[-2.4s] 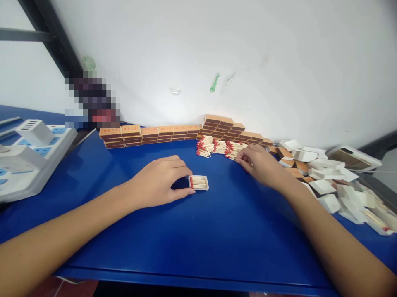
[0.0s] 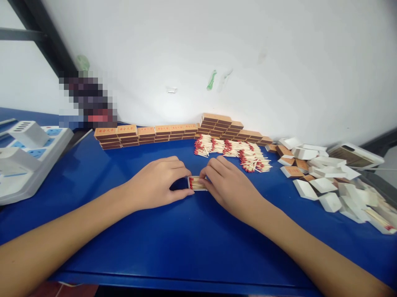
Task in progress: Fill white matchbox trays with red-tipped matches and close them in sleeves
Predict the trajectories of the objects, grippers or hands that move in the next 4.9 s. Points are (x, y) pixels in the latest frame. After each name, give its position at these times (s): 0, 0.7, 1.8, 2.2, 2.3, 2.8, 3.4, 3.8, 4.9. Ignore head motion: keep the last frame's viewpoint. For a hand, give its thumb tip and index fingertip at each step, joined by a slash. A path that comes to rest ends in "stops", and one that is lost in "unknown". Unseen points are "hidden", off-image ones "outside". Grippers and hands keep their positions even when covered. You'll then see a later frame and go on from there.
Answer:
red-tipped match: hidden hidden hidden hidden hidden hidden (230, 160) (230, 158) (222, 160)
right hand: (201, 177)/(202, 181) (235, 156)/(233, 159) (230, 155)/(229, 159) (227, 156)/(227, 158) (227, 156)/(226, 156) (228, 158)/(233, 162) (239, 160)/(240, 163) (234, 157)/(237, 162) (224, 160)/(226, 163)

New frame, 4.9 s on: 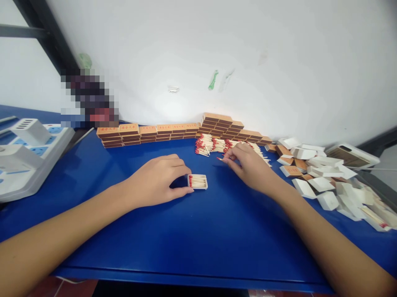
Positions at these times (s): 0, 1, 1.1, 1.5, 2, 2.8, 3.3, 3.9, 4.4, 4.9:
right hand: (225, 159)/(227, 163) (209, 178)/(211, 178) (211, 178)/(211, 180) (206, 179)/(206, 182) (215, 167)/(215, 171) (231, 156)/(233, 160) stops

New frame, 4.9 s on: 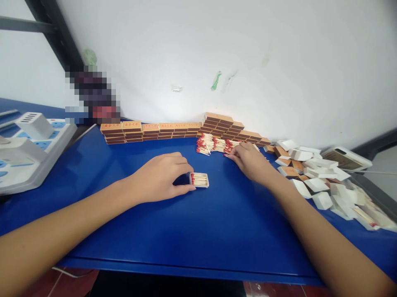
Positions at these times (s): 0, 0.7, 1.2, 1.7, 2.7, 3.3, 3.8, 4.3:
red-tipped match: hidden (228, 156) (220, 161) hidden hidden hidden hidden hidden
right hand: (230, 155)/(233, 159) (229, 157)/(235, 160) (222, 159)/(224, 164) (203, 179)/(204, 185) (229, 156)/(230, 159) stops

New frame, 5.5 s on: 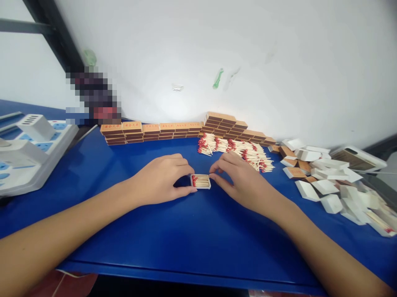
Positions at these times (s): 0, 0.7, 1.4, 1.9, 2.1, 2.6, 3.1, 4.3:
red-tipped match: hidden hidden hidden hidden hidden hidden (231, 158) (219, 164)
right hand: (213, 174)/(211, 177) (209, 177)/(207, 180) (206, 175)/(208, 181) (206, 176)/(202, 180) (211, 174)/(204, 176) (240, 157)/(243, 162) (235, 159)/(239, 164) (225, 164)/(227, 168)

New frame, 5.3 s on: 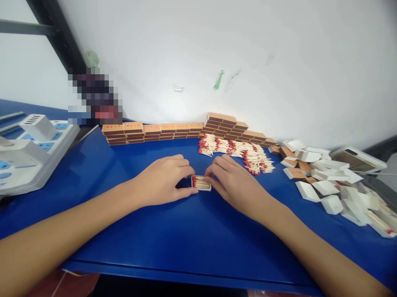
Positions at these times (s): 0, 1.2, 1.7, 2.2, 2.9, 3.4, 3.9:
white matchbox tray: (202, 183) (201, 183) (201, 183) (199, 182) (200, 178) (199, 175) (204, 177)
orange and brown matchbox sleeve: (259, 135) (259, 135) (259, 135) (259, 135) (259, 135) (265, 133) (208, 164)
left hand: (197, 190)/(191, 181) (196, 190)/(191, 181) (196, 190)/(191, 181) (194, 187)/(191, 179) (196, 185)/(192, 178) (196, 182)/(192, 175) (200, 177)/(199, 156)
right hand: (207, 175)/(207, 181) (206, 177)/(205, 180) (205, 180)/(201, 181) (223, 165)/(220, 168) (259, 136)/(263, 140) (264, 133)/(271, 137) (213, 164)/(215, 170)

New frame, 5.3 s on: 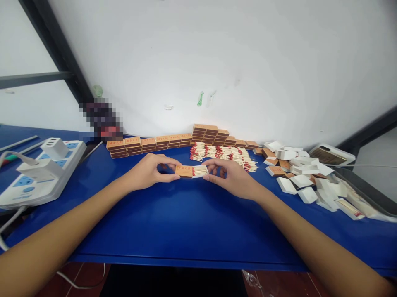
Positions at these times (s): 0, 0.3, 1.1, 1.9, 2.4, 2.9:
orange and brown matchbox sleeve: (184, 171) (184, 170) (191, 167) (147, 139) stops
left hand: (180, 177)/(182, 168) (180, 178)/(182, 167) (188, 179)/(190, 168) (146, 142)/(142, 138) (148, 148)/(142, 138) (149, 146)/(142, 139)
right hand: (203, 176)/(202, 168) (201, 177)/(201, 170) (190, 186)/(190, 156) (203, 178)/(194, 165) (203, 178)/(194, 170) (202, 179)/(195, 172)

